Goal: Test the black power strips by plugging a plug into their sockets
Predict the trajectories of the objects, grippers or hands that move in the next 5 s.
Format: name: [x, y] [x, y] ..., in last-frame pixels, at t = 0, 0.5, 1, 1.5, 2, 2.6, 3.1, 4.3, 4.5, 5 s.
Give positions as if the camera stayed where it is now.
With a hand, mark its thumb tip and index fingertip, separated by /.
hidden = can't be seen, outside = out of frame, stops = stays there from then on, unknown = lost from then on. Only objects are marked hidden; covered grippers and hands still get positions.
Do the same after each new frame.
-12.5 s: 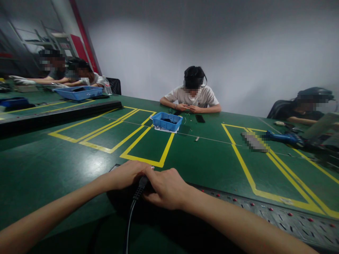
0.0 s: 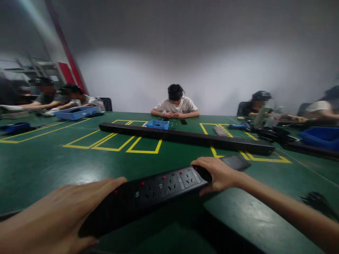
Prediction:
long black power strip: [159, 192] [184, 169] [189, 168] [192, 167] [192, 169] [192, 167] stops
black plug with cord: [314, 200] [314, 200] [311, 195] [300, 193] [253, 156] [245, 165] [241, 165] [240, 160] stops
right hand: [202, 195]/[191, 166] [219, 184]/[214, 162] [320, 196]/[322, 194] [308, 200]/[312, 197] [266, 155]/[263, 158] [241, 164]/[250, 163] [238, 159]/[245, 164] [241, 152]/[241, 167] stops

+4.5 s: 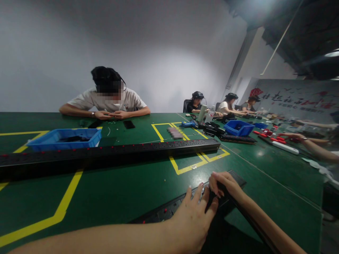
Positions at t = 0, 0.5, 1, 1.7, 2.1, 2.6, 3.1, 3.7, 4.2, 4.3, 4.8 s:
long black power strip: [148, 221] [148, 221] [148, 221] [147, 221] [147, 221] [147, 221] [147, 221] [148, 221] [148, 221] [148, 221] [138, 230]
black plug with cord: [216, 186] [215, 185] [215, 186] [215, 185] [216, 186] [216, 186] [215, 186] [215, 186] [232, 178] [255, 171] [223, 193]
right hand: [213, 172]/[215, 193] [213, 172]/[216, 193] [213, 173]/[216, 193] [213, 173]/[216, 193] [213, 173]/[216, 193] [213, 173]/[216, 193] [213, 173]/[216, 193] [213, 173]/[216, 193] [246, 157]/[248, 175] [278, 154]/[273, 172] [219, 162]/[222, 187]

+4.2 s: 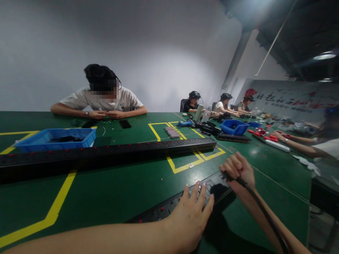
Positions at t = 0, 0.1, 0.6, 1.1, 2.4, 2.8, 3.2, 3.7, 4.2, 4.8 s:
long black power strip: [144, 219] [144, 219] [133, 229] [129, 231] [130, 231] [130, 230] [132, 229] [130, 230] stops
black plug with cord: [227, 174] [247, 167] [214, 186] [198, 198] stops
left hand: [208, 229]/[215, 196] [207, 228]/[215, 196] [186, 241]/[204, 204] [189, 246]/[203, 209] [188, 246]/[200, 209] [186, 248]/[200, 208] [188, 248]/[201, 208] [180, 248]/[202, 207] [181, 248]/[202, 207] [187, 247]/[202, 206]
right hand: [240, 154]/[241, 171] [269, 151]/[265, 168] [214, 160]/[216, 184] [198, 169]/[203, 192] [200, 162]/[205, 188] [201, 164]/[202, 191] [199, 177]/[206, 200] stops

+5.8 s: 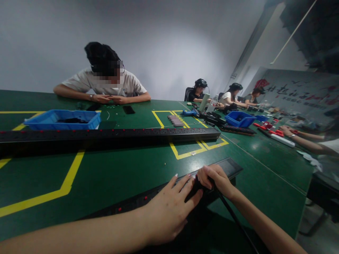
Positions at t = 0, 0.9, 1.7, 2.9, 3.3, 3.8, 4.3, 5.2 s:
long black power strip: [137, 205] [136, 205] [136, 205] [136, 205] [136, 206] [135, 205] [136, 205] [125, 214]
black plug with cord: [200, 183] [200, 183] [200, 183] [200, 183] [199, 183] [202, 180] [217, 175] [192, 185]
left hand: [189, 224]/[205, 191] [189, 223]/[204, 191] [189, 223]/[204, 191] [190, 224]/[204, 191] [189, 223]/[205, 191] [190, 224]/[206, 192] [189, 221]/[206, 192] [164, 228]/[195, 205]
right hand: [204, 166]/[210, 187] [204, 166]/[210, 187] [204, 166]/[210, 187] [204, 166]/[210, 187] [204, 166]/[211, 187] [208, 149]/[211, 168] [243, 151]/[236, 179] [185, 153]/[189, 175]

